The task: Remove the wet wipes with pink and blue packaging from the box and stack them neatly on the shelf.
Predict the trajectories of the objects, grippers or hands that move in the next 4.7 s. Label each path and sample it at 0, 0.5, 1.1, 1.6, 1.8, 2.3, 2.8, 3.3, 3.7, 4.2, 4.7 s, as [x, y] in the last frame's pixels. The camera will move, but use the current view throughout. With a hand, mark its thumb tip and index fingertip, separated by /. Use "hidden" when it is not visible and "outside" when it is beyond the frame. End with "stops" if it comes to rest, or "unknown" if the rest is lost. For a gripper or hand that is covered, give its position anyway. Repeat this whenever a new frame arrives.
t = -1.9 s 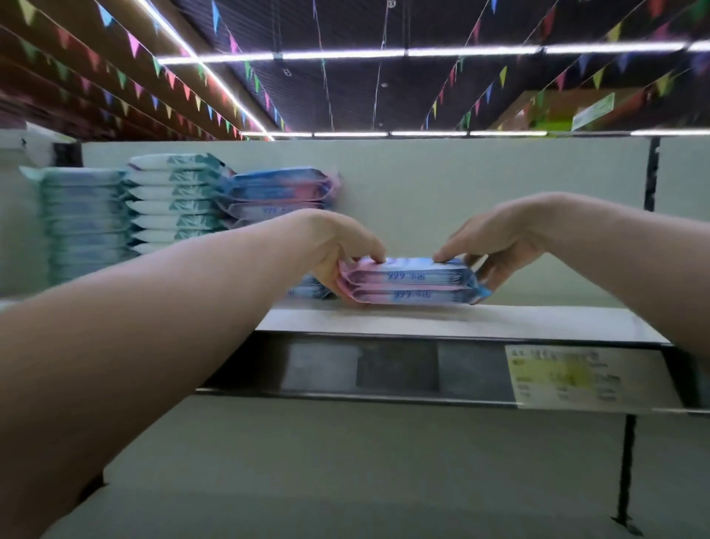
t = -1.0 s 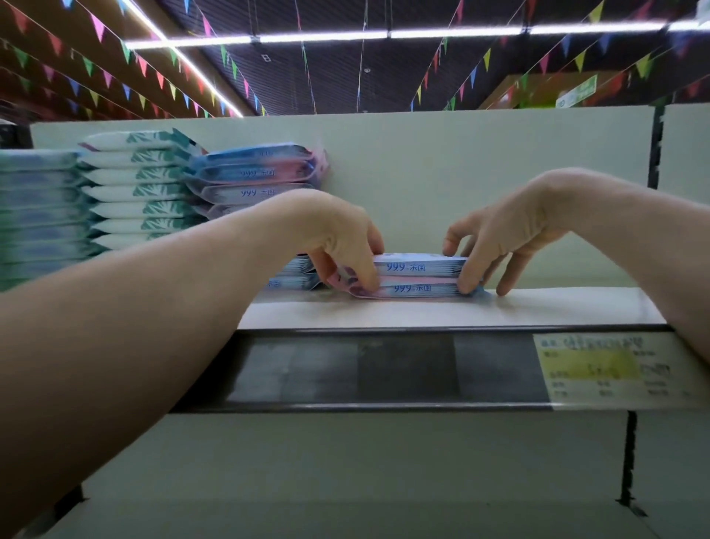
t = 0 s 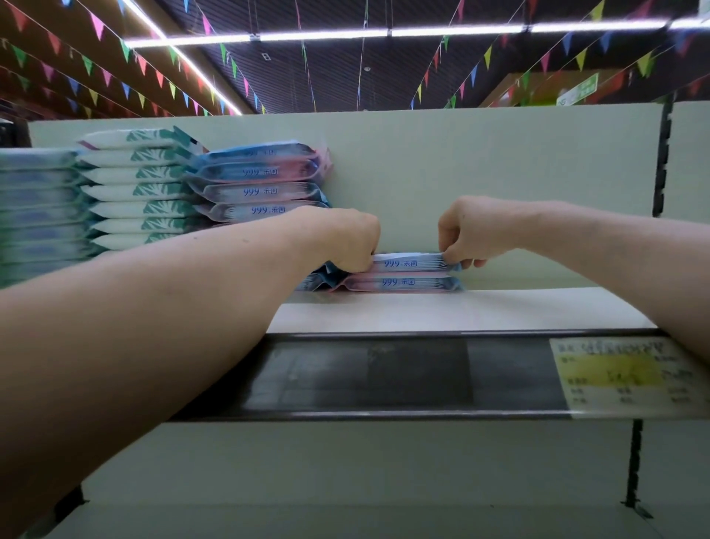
pair of pink and blue wet wipe packs: [399, 272] [399, 272] [399, 273] [399, 272] [398, 273] [374, 268] [374, 268] hidden hidden hidden hidden
left hand: [363, 257]/[356, 264] [359, 277]/[356, 265] [349, 252]/[354, 257] [351, 248]/[376, 255] [357, 256]/[377, 259] [399, 241]/[403, 236] outside unknown
right hand: [448, 253]/[449, 256] [437, 282]/[440, 254] [441, 251]/[432, 256] [434, 264]/[410, 262] [438, 266]/[414, 266] [473, 260]/[464, 256] outside unknown

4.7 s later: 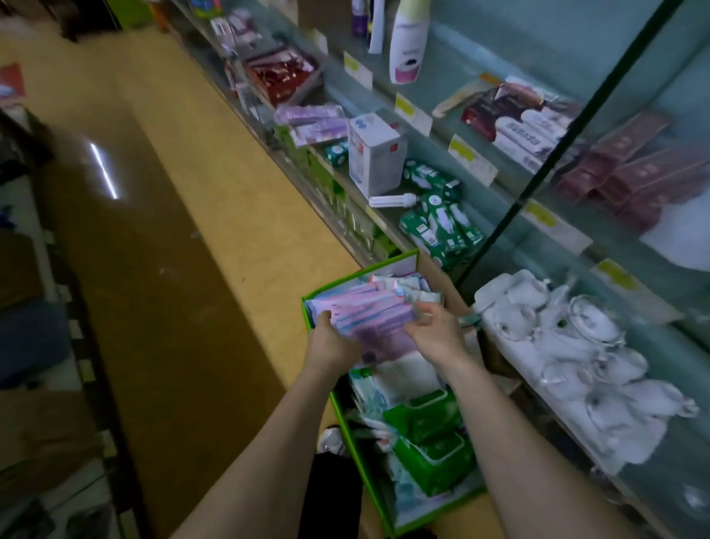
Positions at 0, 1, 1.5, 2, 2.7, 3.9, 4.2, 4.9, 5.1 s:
pair of pink and blue wet wipe packs: [379, 329] [380, 338] [394, 311] [412, 265] [436, 65] [507, 91] [527, 55] outside hidden
left hand: [360, 338]/[325, 309] [362, 344]/[353, 331] [373, 281]/[354, 302] [405, 241]/[379, 269] [471, 47]/outside [477, 54]/[429, 63] outside/[483, 84] unknown
right hand: [406, 327]/[411, 308] [394, 317]/[399, 322] [420, 287]/[418, 284] [461, 231]/[446, 248] outside/[467, 148] outside outside unknown

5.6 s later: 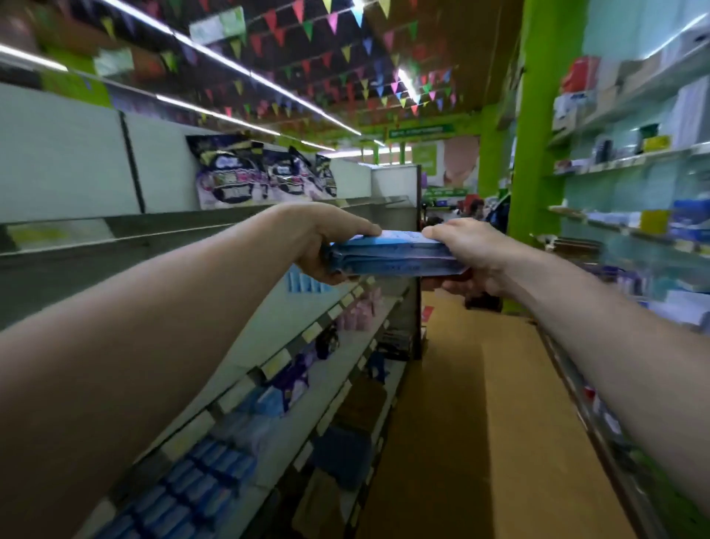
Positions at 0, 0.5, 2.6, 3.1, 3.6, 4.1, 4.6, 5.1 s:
pair of pink and blue wet wipe packs: [396, 253] [209, 204] outside outside outside outside outside outside
left hand: [381, 239]/[358, 257] [197, 191]/[179, 212] outside outside outside outside outside outside
right hand: [421, 228]/[431, 231] [231, 181]/[235, 193] outside outside outside outside outside outside

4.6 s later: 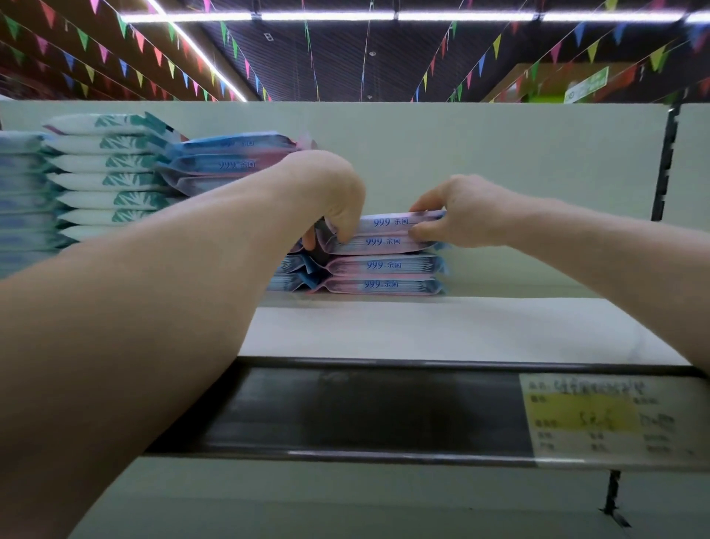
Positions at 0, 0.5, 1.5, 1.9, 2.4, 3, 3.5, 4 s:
left hand: [333, 239]/[337, 236] [325, 240]/[349, 231] [337, 219]/[338, 221] [331, 214]/[346, 226] [338, 256]/[350, 239] [356, 234]/[361, 218] [354, 228]/[359, 222] [343, 236]/[348, 232]
right hand: [408, 228]/[404, 216] [427, 256]/[405, 225] [427, 220]/[424, 210] [427, 261]/[429, 248] [437, 294]/[444, 285] [412, 230]/[409, 199] [410, 231]/[405, 225] [410, 231]/[389, 232]

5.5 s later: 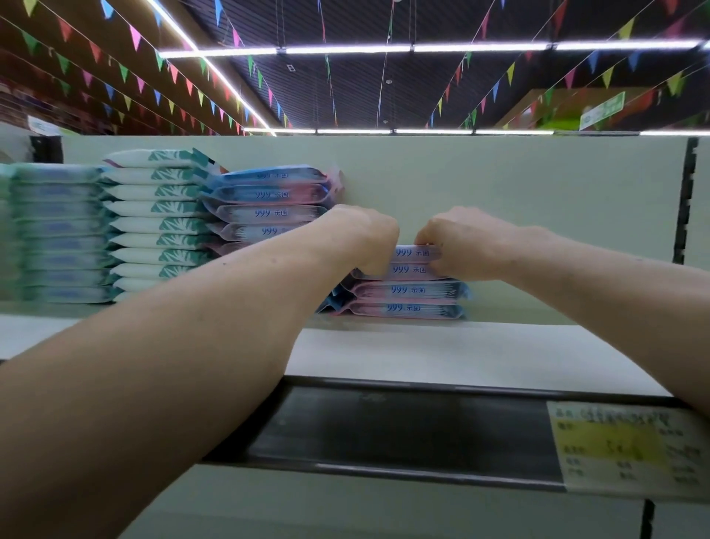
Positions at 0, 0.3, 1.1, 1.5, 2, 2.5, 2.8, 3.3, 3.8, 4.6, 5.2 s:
left hand: [368, 251]/[369, 252] [370, 257]/[376, 255] [380, 250]/[393, 237] [434, 250]/[431, 252] unknown
right hand: [434, 253]/[426, 257] [432, 254]/[406, 253] [439, 261]/[411, 249] [523, 268]/[510, 254] unknown

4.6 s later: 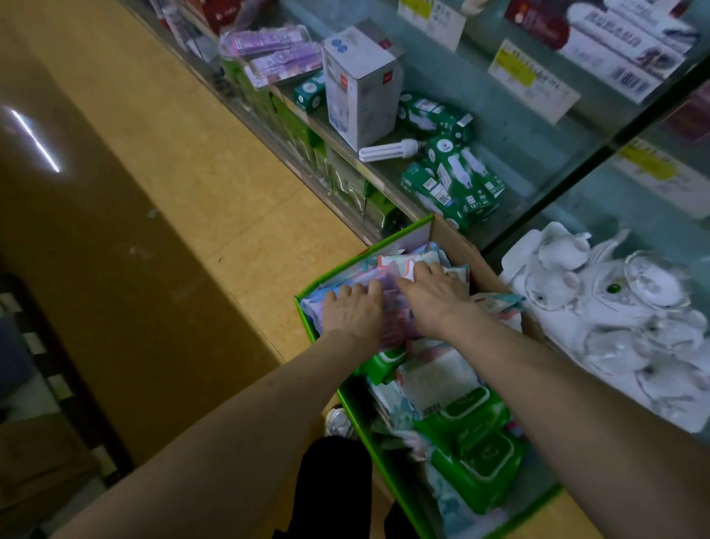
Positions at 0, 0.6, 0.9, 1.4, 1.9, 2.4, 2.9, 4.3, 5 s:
pair of pink and blue wet wipe packs: [383, 311] [387, 318] [397, 306] [422, 233] hidden hidden hidden hidden hidden
left hand: [375, 330]/[372, 289] [399, 339]/[370, 299] [396, 327]/[374, 286] [387, 253]/[359, 196] unknown
right hand: [415, 307]/[397, 270] [415, 326]/[402, 288] [424, 311]/[413, 277] [444, 244]/[446, 185] unknown

